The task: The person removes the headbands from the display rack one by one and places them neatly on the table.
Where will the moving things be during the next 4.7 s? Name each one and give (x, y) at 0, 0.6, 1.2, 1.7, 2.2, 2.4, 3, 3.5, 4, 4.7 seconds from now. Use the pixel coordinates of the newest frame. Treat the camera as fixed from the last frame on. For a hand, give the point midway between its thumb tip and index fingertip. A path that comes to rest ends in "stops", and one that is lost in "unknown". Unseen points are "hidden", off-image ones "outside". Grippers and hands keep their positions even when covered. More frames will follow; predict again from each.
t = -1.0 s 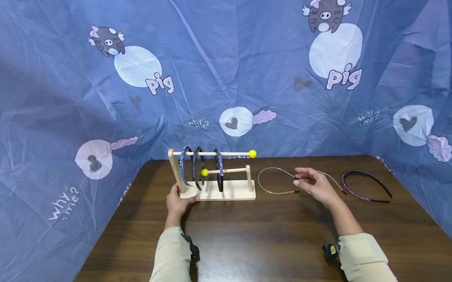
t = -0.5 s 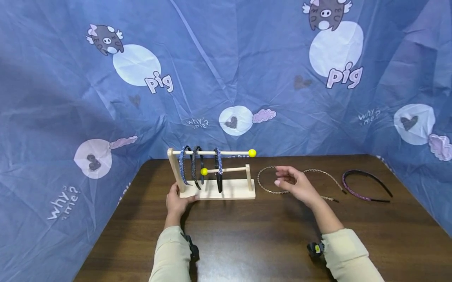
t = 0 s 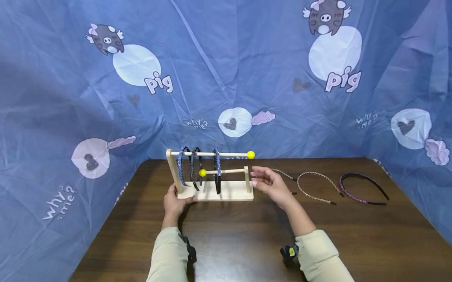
blue glitter headband: (218, 163) (218, 163) (218, 163) (221, 156) (226, 153) (229, 150) (246, 146) (254, 143) (259, 145) (255, 169)
right hand: (249, 174) (227, 175) (216, 172) (220, 171) (226, 173) (230, 174) (241, 171) (246, 169) (251, 171) (252, 190)

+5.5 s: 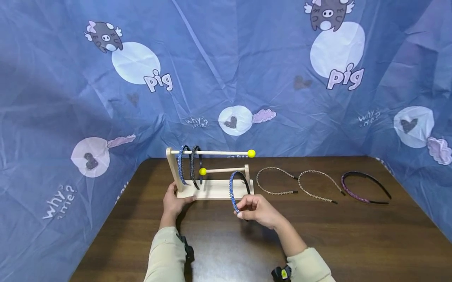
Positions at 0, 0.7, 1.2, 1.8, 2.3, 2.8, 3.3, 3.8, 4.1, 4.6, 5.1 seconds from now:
blue glitter headband: (232, 187) (214, 201) (202, 216) stops
black glitter headband: (193, 161) (193, 161) (193, 161) (193, 161) (193, 161) (193, 161) (193, 161) (199, 162) (206, 155) (222, 150) (239, 146)
right hand: (235, 209) (224, 223) (222, 232) (217, 226) (213, 198) (207, 182) (199, 182) (201, 179) (210, 174) (223, 169) (237, 168)

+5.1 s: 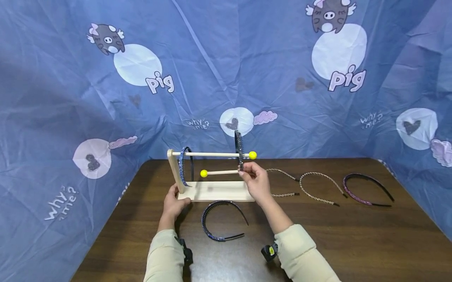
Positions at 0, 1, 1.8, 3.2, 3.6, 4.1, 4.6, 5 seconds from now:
black glitter headband: (240, 147) (270, 152) (264, 169) (249, 207) (250, 210) (249, 218) stops
right hand: (238, 169) (260, 174) (267, 187) (275, 221) (272, 223) (270, 229) (268, 227) (256, 210)

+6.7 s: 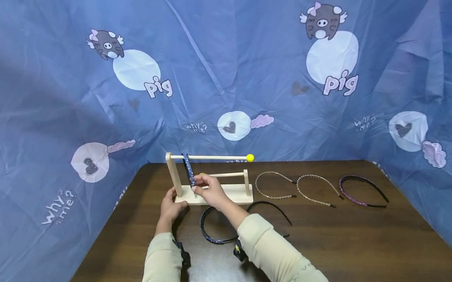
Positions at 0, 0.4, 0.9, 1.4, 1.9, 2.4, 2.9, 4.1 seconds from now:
blue glitter headband: (189, 168) (201, 155) (222, 144) (251, 139) (272, 139) (269, 138) (286, 143) (308, 177)
right hand: (193, 181) (202, 175) (219, 170) (244, 169) (261, 169) (258, 167) (275, 173) (310, 199)

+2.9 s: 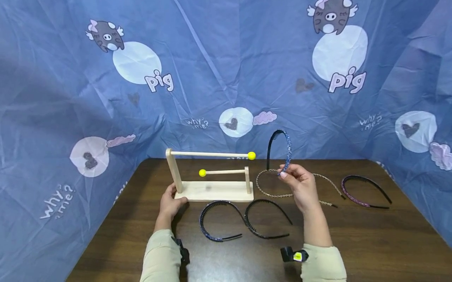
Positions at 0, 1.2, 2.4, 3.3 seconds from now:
blue glitter headband: (288, 141) (309, 177) (299, 208) (297, 218)
right hand: (277, 171) (312, 199) (314, 227) (308, 233)

